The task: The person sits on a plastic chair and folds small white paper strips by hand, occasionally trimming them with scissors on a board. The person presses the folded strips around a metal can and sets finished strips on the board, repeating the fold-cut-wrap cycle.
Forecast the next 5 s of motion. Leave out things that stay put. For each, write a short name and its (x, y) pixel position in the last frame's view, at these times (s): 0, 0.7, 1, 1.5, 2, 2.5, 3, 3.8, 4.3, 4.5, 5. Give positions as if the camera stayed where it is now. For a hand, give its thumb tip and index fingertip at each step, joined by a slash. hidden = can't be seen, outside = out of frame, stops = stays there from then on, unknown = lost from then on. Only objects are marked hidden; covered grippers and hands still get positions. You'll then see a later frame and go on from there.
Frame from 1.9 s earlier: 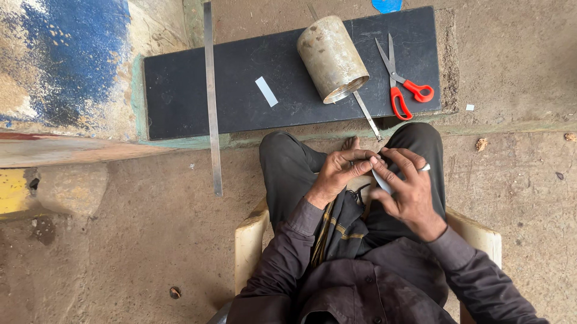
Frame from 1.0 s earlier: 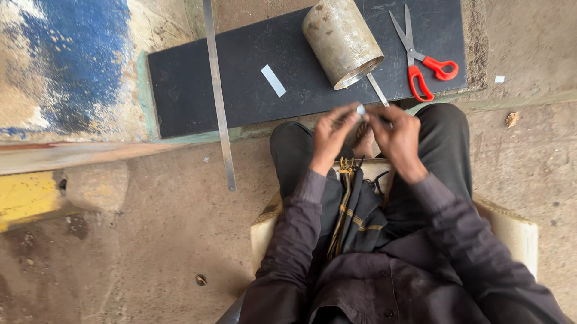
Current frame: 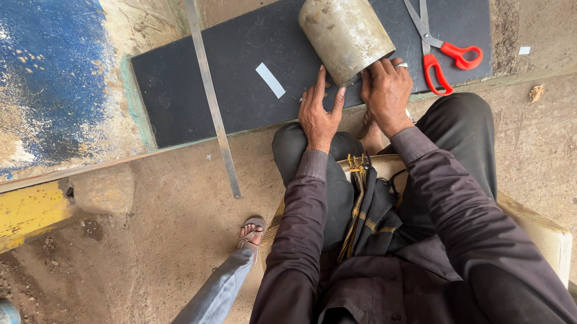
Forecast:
left hand: (346, 90)/(323, 68) (346, 91)/(324, 68) (346, 90)/(324, 68) (346, 89)/(325, 67) (345, 90)/(324, 68) (345, 89)/(325, 67) (345, 89)/(325, 68) (303, 59)/(290, 36) outside (336, 5)/(331, 16) outside
right hand: (363, 69)/(370, 67) (358, 80)/(366, 68) (359, 72)/(371, 52) (361, 73)/(369, 66) (361, 69)/(368, 66) (361, 66)/(367, 62) (361, 67)/(399, 14) (372, 78)/(396, 52) (379, 79)/(373, 63) (383, 85)/(375, 68) (390, 90)/(383, 75)

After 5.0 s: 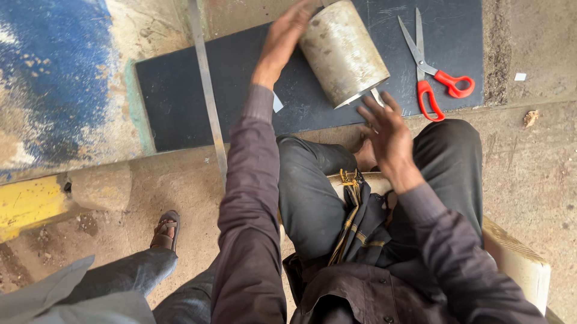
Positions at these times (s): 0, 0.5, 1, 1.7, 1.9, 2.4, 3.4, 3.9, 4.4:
white paper strip: (277, 103) (271, 101) (395, 190) (397, 197) (397, 197) (397, 201) (392, 203) (391, 204) (382, 184)
left hand: (308, 13)/outside (272, 83)/(266, 78) (388, 165)/(389, 161) (389, 169)/(392, 161) (388, 170)/(391, 161) (391, 174)/(392, 164) (389, 171)/(390, 165) (390, 174)/(387, 160) (372, 157)/(373, 156)
right hand: (386, 109)/(381, 92) (410, 146)/(404, 133) (397, 160)/(398, 153) (397, 167)/(398, 161) (397, 168)/(398, 158) (399, 168)/(401, 161) (398, 171)/(402, 163) (398, 173)/(396, 168) (414, 155)/(413, 153)

